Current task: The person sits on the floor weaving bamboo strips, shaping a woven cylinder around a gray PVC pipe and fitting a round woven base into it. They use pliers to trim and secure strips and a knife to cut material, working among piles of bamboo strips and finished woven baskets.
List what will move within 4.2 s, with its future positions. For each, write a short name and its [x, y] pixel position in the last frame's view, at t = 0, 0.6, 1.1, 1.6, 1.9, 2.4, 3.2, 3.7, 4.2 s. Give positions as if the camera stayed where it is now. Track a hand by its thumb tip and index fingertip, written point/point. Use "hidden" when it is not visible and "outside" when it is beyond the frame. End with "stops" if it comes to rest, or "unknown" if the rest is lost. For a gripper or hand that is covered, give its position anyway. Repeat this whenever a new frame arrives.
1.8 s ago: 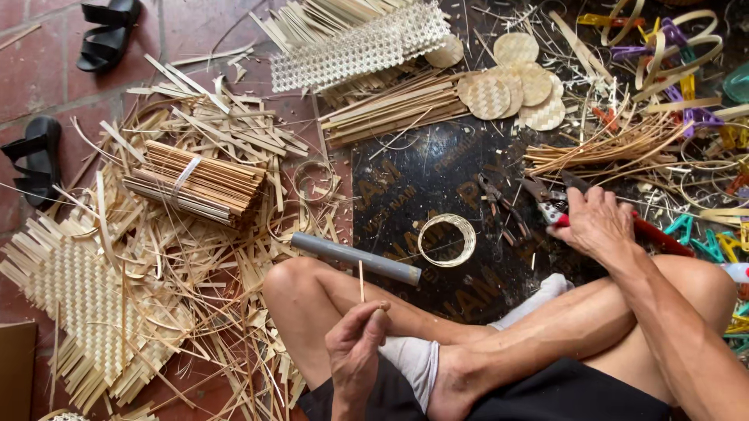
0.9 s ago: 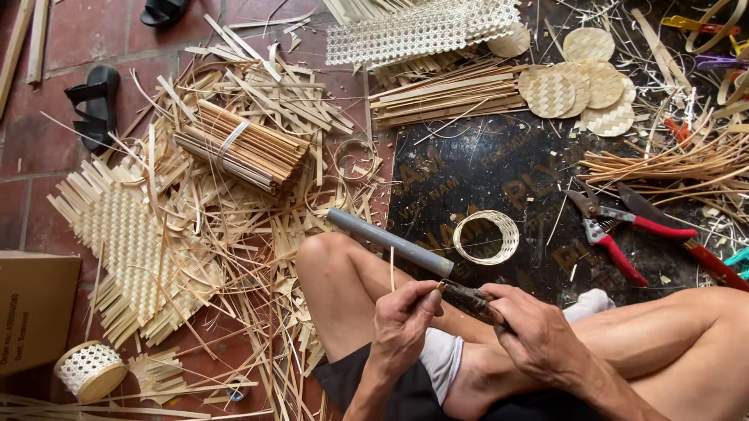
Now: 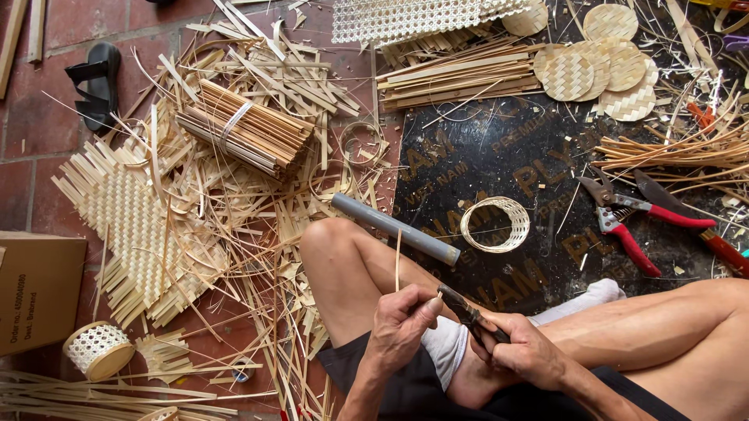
dark metal pliers: [468, 315] [463, 319] [462, 329] [466, 313] [468, 319] [467, 320] [535, 294] [500, 307] [495, 321]
thin bamboo strip: [398, 263] [396, 267] [397, 269] [396, 265] [397, 268] [395, 268] [392, 273] stops
left hand: [438, 302]/[437, 306] [434, 303]/[432, 305] [432, 314]/[429, 319] [434, 302]/[435, 302] [438, 307]/[439, 308] [432, 307]/[432, 307] [400, 270]/[412, 260] [465, 297]/[468, 294] [466, 307]/[466, 309]
right hand: [496, 356]/[484, 351] [491, 356]/[485, 342] [490, 370]/[489, 360] [495, 347]/[496, 335] [495, 359]/[489, 351] [493, 362]/[491, 358] [547, 331]/[540, 312] [522, 339]/[528, 328] [521, 365]/[516, 357]

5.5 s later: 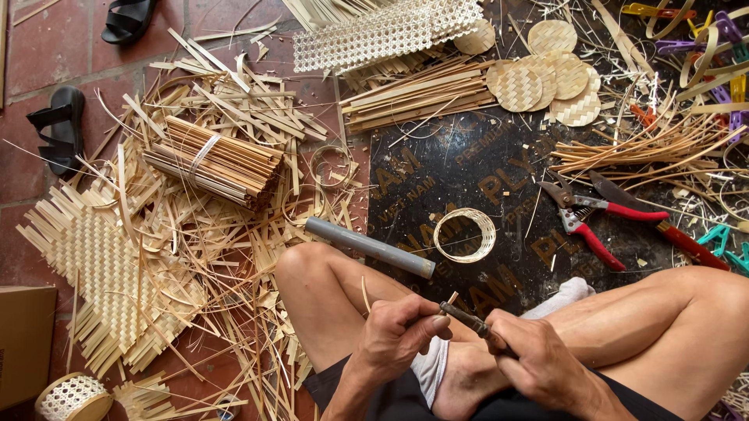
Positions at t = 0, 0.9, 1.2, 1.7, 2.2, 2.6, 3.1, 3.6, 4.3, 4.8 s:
dark metal pliers: [470, 322] [515, 223] stops
thin bamboo strip: [365, 297] [398, 283] [477, 277] [467, 218] [467, 211] [465, 217] stops
left hand: [444, 318]/[442, 314] [261, 298]/[275, 290] [350, 274]/[365, 268] [446, 287]/[459, 270] [451, 273]/[457, 256] [451, 266]/[452, 267] [455, 268]/[459, 257] [445, 274]/[452, 255] stops
right hand: [502, 356]/[504, 346] [513, 257]/[507, 240] [580, 263]/[556, 249] [508, 280]/[497, 268] [494, 274]/[487, 259] [493, 276]/[489, 264] [489, 276]/[488, 264] [490, 275]/[486, 263] [490, 271]/[489, 259] [485, 268]/[485, 258]

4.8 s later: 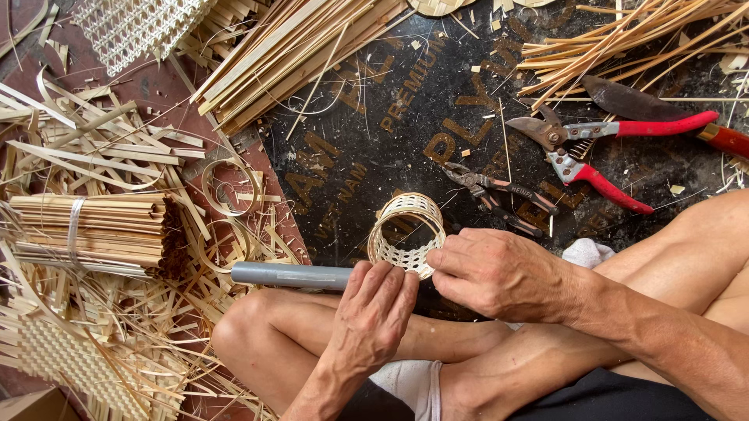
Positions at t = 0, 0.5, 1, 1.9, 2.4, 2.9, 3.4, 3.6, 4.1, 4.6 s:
open-weave bamboo cylinder: [406, 236] [411, 230] [411, 223] [420, 224] [430, 225] [416, 224] [419, 229] [423, 234] [428, 239] [429, 238]
left hand: [410, 301]/[412, 269] [413, 298]/[412, 271] [409, 301]/[406, 281] [409, 293]/[413, 271] [415, 288]/[416, 259] [412, 287]/[412, 259] [409, 290]/[413, 261] [414, 304]/[418, 282] stops
right hand: [454, 290]/[451, 275] [434, 268]/[431, 258] [455, 259]/[454, 254] [468, 268]/[460, 263] [476, 225]/[471, 201] [458, 210]/[453, 188] [464, 265]/[444, 248] [468, 272]/[452, 255] [484, 284]/[459, 264] [484, 282]/[458, 263]

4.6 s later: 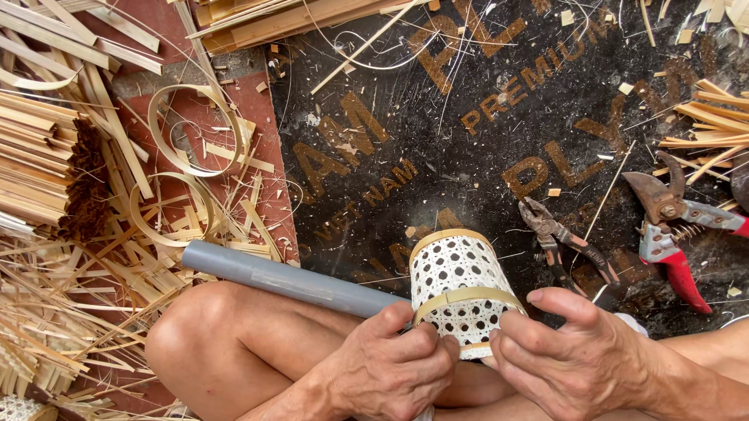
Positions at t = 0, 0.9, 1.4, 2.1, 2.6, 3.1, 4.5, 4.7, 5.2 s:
open-weave bamboo cylinder: [466, 292] [472, 300] [469, 316] [453, 299] [462, 301] [470, 297] [448, 310] [464, 322] [471, 298]
round woven bamboo base: hidden hidden outside outside outside outside outside outside [481, 368]
left hand: [434, 383]/[445, 354] [419, 356]/[426, 325] [430, 321]/[430, 289] [411, 297]/[407, 273] [431, 317]/[414, 265] [439, 320]/[423, 266] [406, 314]/[399, 289] [418, 301]/[422, 285] [423, 302]/[420, 267]
right hand: [522, 369]/[499, 340] [491, 377]/[472, 350] [461, 349]/[478, 294] [480, 282]/[475, 260] [504, 302]/[509, 285] [499, 317]/[511, 287] outside outside [517, 309]/[516, 291]

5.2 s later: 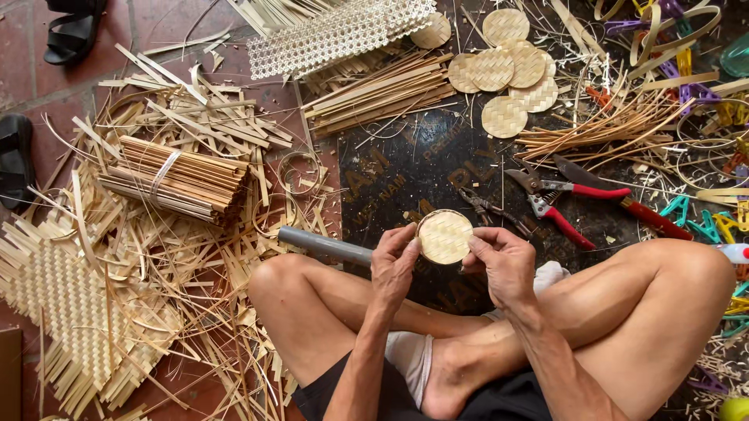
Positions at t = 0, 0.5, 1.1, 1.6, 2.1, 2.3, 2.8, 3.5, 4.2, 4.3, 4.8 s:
round woven bamboo base: [445, 236] [443, 235] [446, 234] [445, 232] [442, 227] [448, 238] [446, 242] [443, 240] [441, 239] [442, 243] [448, 252]
left hand: [417, 240]/[414, 225] [422, 244]/[418, 224] [440, 265]/[416, 218] [438, 258]/[417, 221] [441, 258]/[416, 222] [434, 261]/[417, 241] [439, 236]/[442, 224] [423, 262]/[416, 241] [416, 259]/[413, 246] [419, 263]/[415, 249] [429, 257]/[426, 252]
right hand: [471, 237]/[470, 231] [471, 236]/[473, 228] [464, 237]/[465, 218] [461, 240]/[464, 229] [458, 248]/[467, 233] [464, 235]/[462, 224] [453, 234]/[448, 226] [474, 241]/[474, 229] [470, 261]/[471, 241] [469, 267]/[469, 249] [461, 244]/[456, 241]

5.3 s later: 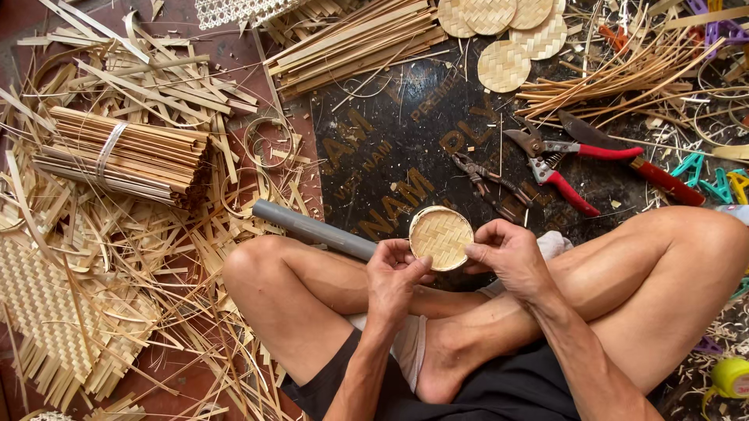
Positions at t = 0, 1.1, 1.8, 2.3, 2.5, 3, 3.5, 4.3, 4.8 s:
dark metal pliers: [486, 181] [486, 181] [486, 181] [486, 181] [486, 181] [486, 181] [486, 163] [487, 250] [470, 272]
open-weave bamboo cylinder: [441, 239] [440, 223] stops
thin bamboo strip: hidden hidden hidden [564, 43] [520, 69] [436, 96] [376, 177] [319, 275] [331, 273]
few thin bamboo strips: hidden hidden hidden [560, 28] [545, 97] [637, 38] hidden hidden hidden
left hand: [428, 256]/[412, 246] [391, 250]/[389, 242] [395, 243]/[396, 238] [459, 187]/[454, 171] [554, 107]/[555, 99] [437, 154]/[457, 142] [353, 241]/[357, 217] [436, 253]/[439, 238] [438, 272]/[429, 268]
right hand: [470, 246]/[472, 240] [623, 67]/[605, 80] [586, 59]/[590, 72] [589, 69]/[582, 73] [555, 101]/[549, 98] [642, 29]/[651, 38] [497, 190]/[506, 174] [496, 281]/[495, 259] [486, 312]/[477, 303]

